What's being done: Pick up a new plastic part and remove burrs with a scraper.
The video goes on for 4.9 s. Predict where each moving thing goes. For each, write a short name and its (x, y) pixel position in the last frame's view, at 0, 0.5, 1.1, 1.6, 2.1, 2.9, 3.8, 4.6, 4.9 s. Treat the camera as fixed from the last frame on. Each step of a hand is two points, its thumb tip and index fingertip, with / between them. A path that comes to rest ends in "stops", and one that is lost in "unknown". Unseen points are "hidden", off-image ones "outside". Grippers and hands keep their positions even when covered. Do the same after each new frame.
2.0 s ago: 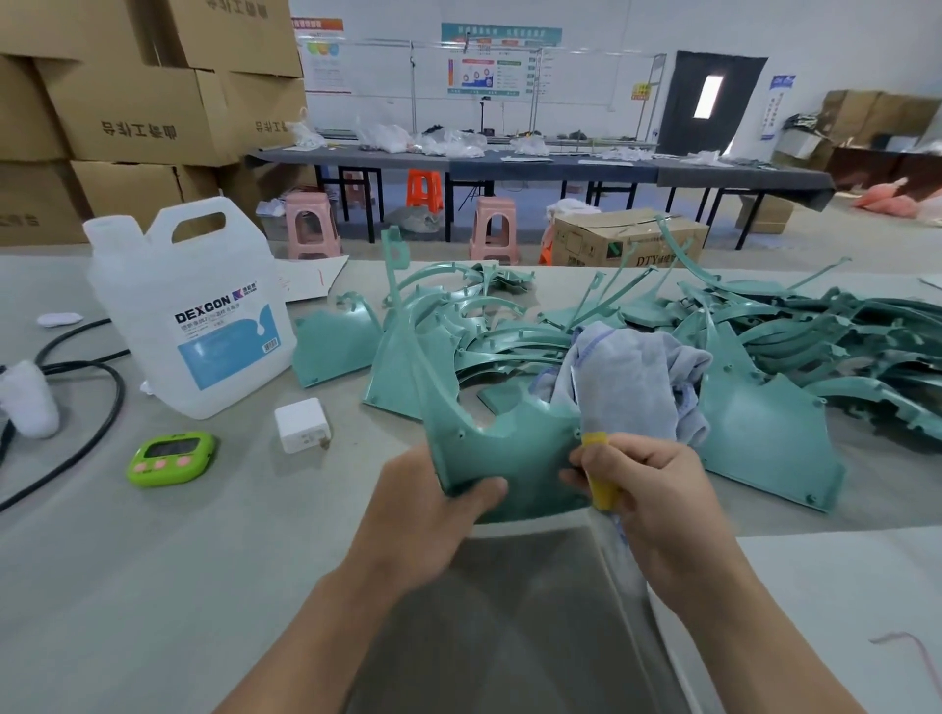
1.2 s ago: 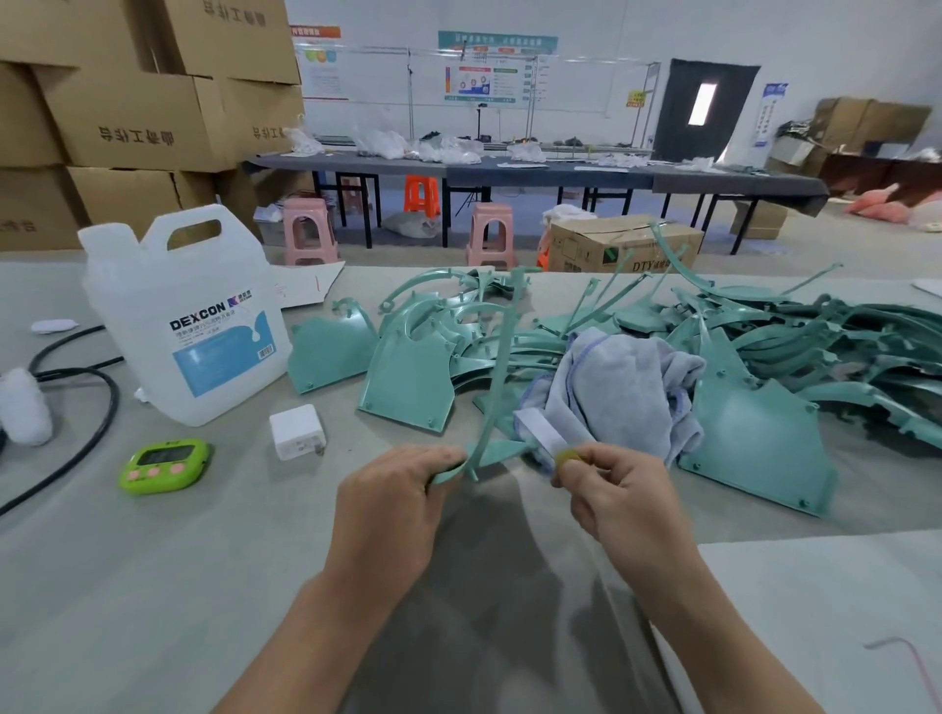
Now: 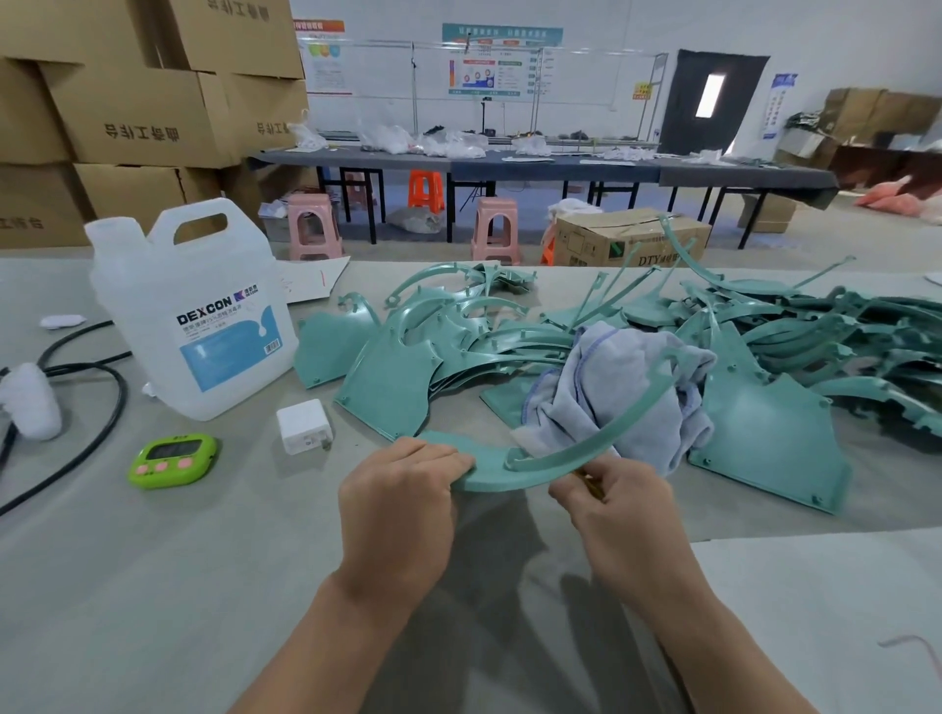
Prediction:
green plastic part with curved arm: (483, 465) (472, 466) (445, 462) (437, 461) (433, 459) (429, 457) (480, 425) (483, 458) (460, 449)
yellow-handled scraper blade: (542, 450) (534, 493) (531, 542) (598, 538) (590, 512) (701, 436) (570, 485) (553, 550) (553, 550)
blue-grey cloth: (621, 395) (621, 395) (621, 395) (621, 395) (621, 395) (621, 395) (621, 395) (652, 395) (580, 439)
left hand: (433, 498)/(471, 475) (439, 486)/(464, 465) (414, 457)/(438, 454) (425, 450)/(430, 455) (424, 464)/(423, 453) (406, 451)/(424, 452) (462, 452)/(467, 429) (431, 434)/(456, 427) (462, 429)/(500, 439)
right hand: (559, 476)/(575, 503) (541, 509)/(541, 525) (546, 552)/(527, 555) (592, 546)/(606, 565) (602, 533)/(619, 548) (673, 440)/(680, 461) (573, 484)/(580, 526) (700, 401)/(698, 380) (473, 477)/(476, 398)

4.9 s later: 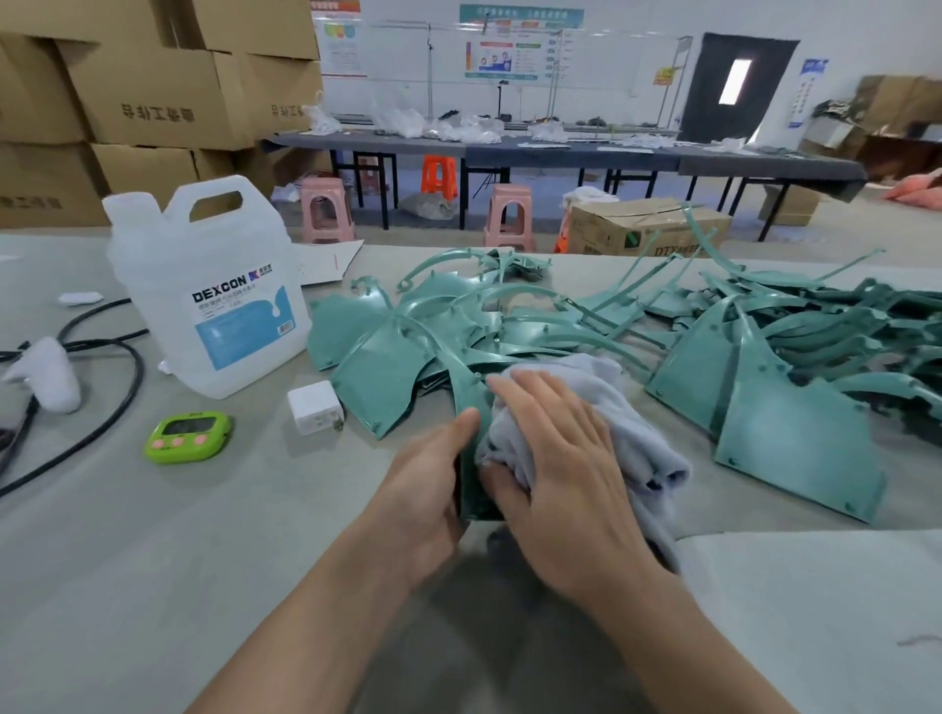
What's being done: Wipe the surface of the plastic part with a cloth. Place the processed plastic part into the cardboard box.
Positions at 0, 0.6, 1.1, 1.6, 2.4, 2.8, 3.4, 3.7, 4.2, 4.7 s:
green plastic part with curved arm: (473, 434) (494, 426) (462, 457) (516, 477) (492, 440) (550, 461) outside hidden hidden hidden
blue-grey cloth: (596, 427) (635, 450) (581, 452) (616, 433) (675, 456) stops
left hand: (475, 414)/(513, 425) (473, 381)/(505, 391) (463, 394)/(523, 410) (462, 485)/(523, 440) (466, 468)/(486, 424) (510, 431)/(521, 456) outside unknown
right hand: (485, 462)/(490, 382) (668, 390)/(672, 376) (503, 463)/(499, 432) (653, 458)/(627, 420) (544, 458)/(551, 410) (606, 443)/(610, 489) unknown

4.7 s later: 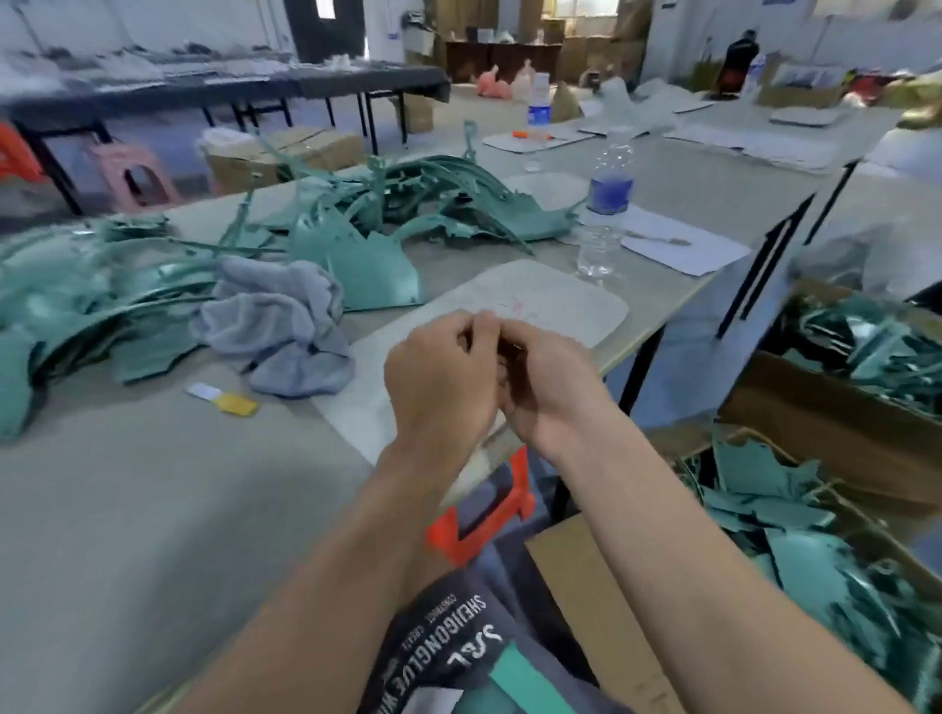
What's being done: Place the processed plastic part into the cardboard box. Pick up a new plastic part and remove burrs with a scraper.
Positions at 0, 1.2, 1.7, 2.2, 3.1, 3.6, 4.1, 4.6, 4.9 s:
yellow-handled scraper blade: (222, 399) (222, 399) (222, 399) (208, 399) (205, 306) (193, 340) (186, 343) (152, 372) (156, 372)
green plastic part with curved arm: hidden (30, 297) (32, 307) (56, 353) (103, 375) stops
left hand: (478, 308)/(482, 351) (98, 403)/(13, 382) (36, 345)/(81, 346) outside/(21, 402) (37, 417)/(48, 455) (31, 419)/(43, 461) (36, 418)/(47, 461) (29, 421)/(48, 448) (32, 423)/(50, 450)
right hand: (484, 330)/(470, 336) (157, 264)/(132, 269) (155, 330)/(139, 329) (188, 372)/(245, 387) (214, 326)/(204, 344) (206, 353)/(184, 346) (200, 358)/(189, 362) (168, 390)/(157, 383) (169, 395)/(167, 396)

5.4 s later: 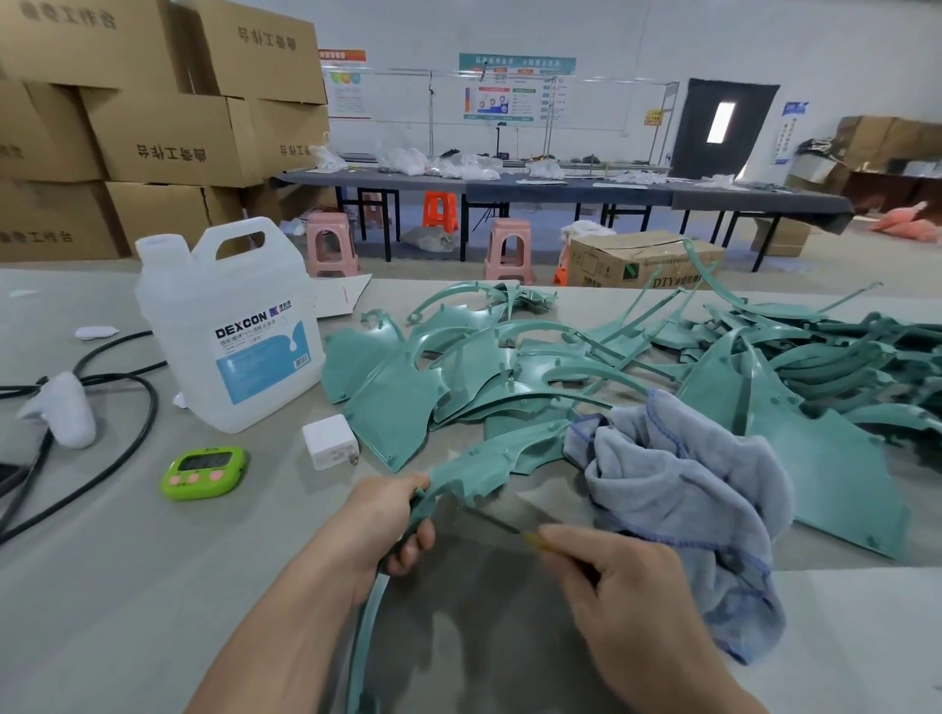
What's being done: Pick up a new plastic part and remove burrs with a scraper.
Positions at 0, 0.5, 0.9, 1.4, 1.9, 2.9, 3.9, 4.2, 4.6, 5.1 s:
yellow-handled scraper blade: (523, 534) (540, 514) (587, 471) (528, 508) (556, 480) (582, 470) (503, 517) (485, 536) (481, 606) (522, 540)
green plastic part with curved arm: (489, 465) (489, 466) (488, 463) (487, 458) (517, 452) (556, 452) (530, 403) (486, 371) (453, 353) (420, 361)
left hand: (422, 478)/(427, 510) (426, 482)/(428, 513) (427, 479)/(430, 511) (451, 463)/(457, 490) (469, 471)/(471, 501) (481, 489)/(449, 515) (474, 456)/(460, 503) (450, 435)/(456, 482) (416, 428)/(398, 472) (377, 415)/(389, 460)
right hand: (540, 558)/(528, 528) (552, 524)/(547, 514) (591, 497)/(575, 494) (538, 536)/(543, 559) (569, 501)/(566, 526) (599, 474)/(582, 472) (512, 548)/(506, 571) (482, 570)/(474, 590) (479, 637)/(462, 648) (523, 590)/(520, 606)

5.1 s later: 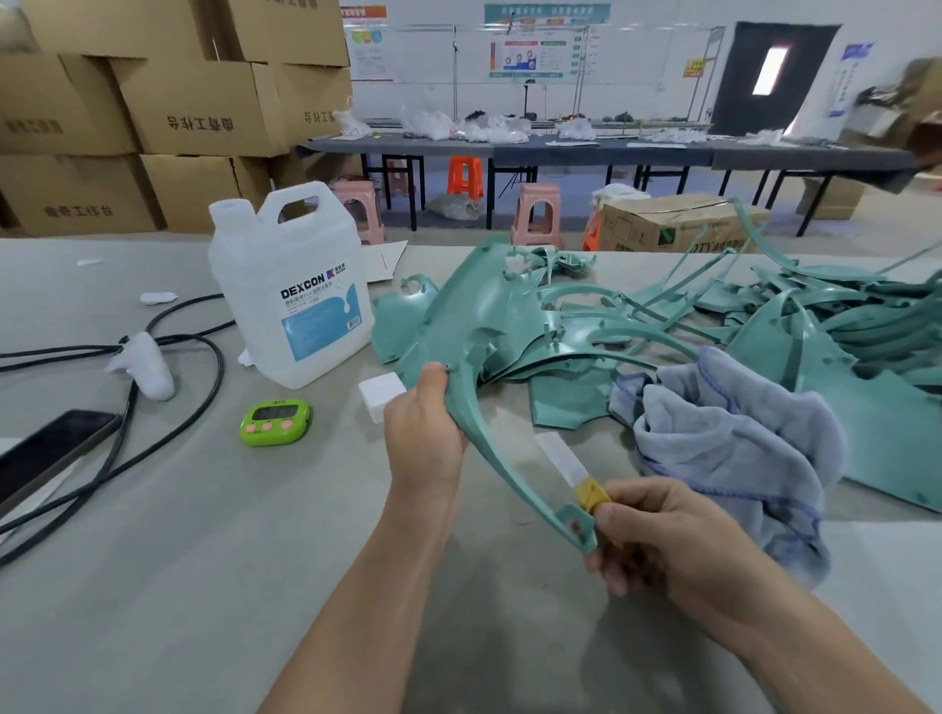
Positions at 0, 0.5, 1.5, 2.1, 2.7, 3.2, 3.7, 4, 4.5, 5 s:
yellow-handled scraper blade: (578, 481) (623, 432) (650, 417) (625, 426) (623, 421) (652, 411) (627, 441) (636, 437) (651, 419) (694, 408)
green plastic part with curved arm: (478, 317) (434, 267) (588, 414) (574, 417) (577, 425) (581, 391) (574, 395) (578, 391) (582, 437) (586, 392)
left hand: (438, 367)/(451, 408) (407, 348)/(455, 357) (563, 440)/(565, 423) (555, 426)/(549, 431) (561, 431)/(558, 423) (543, 392)/(548, 422) (534, 401)/(537, 419) (539, 399)/(539, 420) (573, 435)/(568, 396) (582, 424)/(575, 445)
right hand: (581, 525)/(577, 539) (627, 463)/(610, 478) (651, 440)/(637, 458) (636, 454)/(618, 470) (628, 443)/(607, 467) (647, 442)/(627, 463) (619, 467)/(612, 492) (629, 464)/(619, 483) (629, 439)/(612, 455) (669, 423)/(631, 413)

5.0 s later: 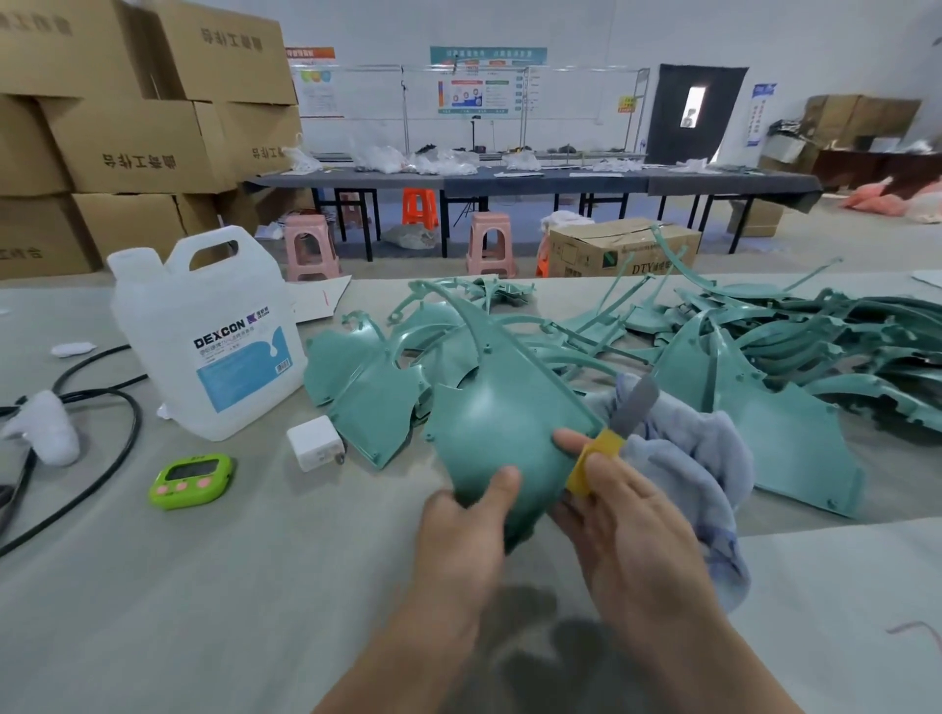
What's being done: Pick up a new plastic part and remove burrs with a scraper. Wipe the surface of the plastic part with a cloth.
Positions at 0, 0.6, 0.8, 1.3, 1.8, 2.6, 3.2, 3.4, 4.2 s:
yellow-handled scraper blade: (609, 436) (563, 443) (560, 444) (517, 498) (525, 486) (604, 413) (521, 564) stops
blue-grey cloth: (684, 459) (684, 459) (684, 459) (684, 459) (684, 459) (684, 459) (684, 459) (636, 435) (496, 461)
green plastic part with curved arm: (508, 427) (497, 449) (495, 449) (497, 448) (491, 448) (448, 430) (368, 443) (397, 451) hidden
left hand: (505, 459)/(504, 480) (468, 463)/(433, 400) (502, 540)/(526, 426) (471, 496)/(487, 429) (468, 482)/(482, 434) (418, 463)/(437, 416) (306, 411)/(323, 401) (323, 416)/(358, 412) (467, 480)/(488, 532)
right hand: (587, 453)/(551, 445) (554, 466)/(523, 464) (551, 468)/(520, 467) (531, 513)/(558, 545) (540, 501)/(555, 531) (606, 420)/(600, 437) (551, 447)/(566, 484) (605, 450)/(654, 393) (467, 510)/(485, 426)

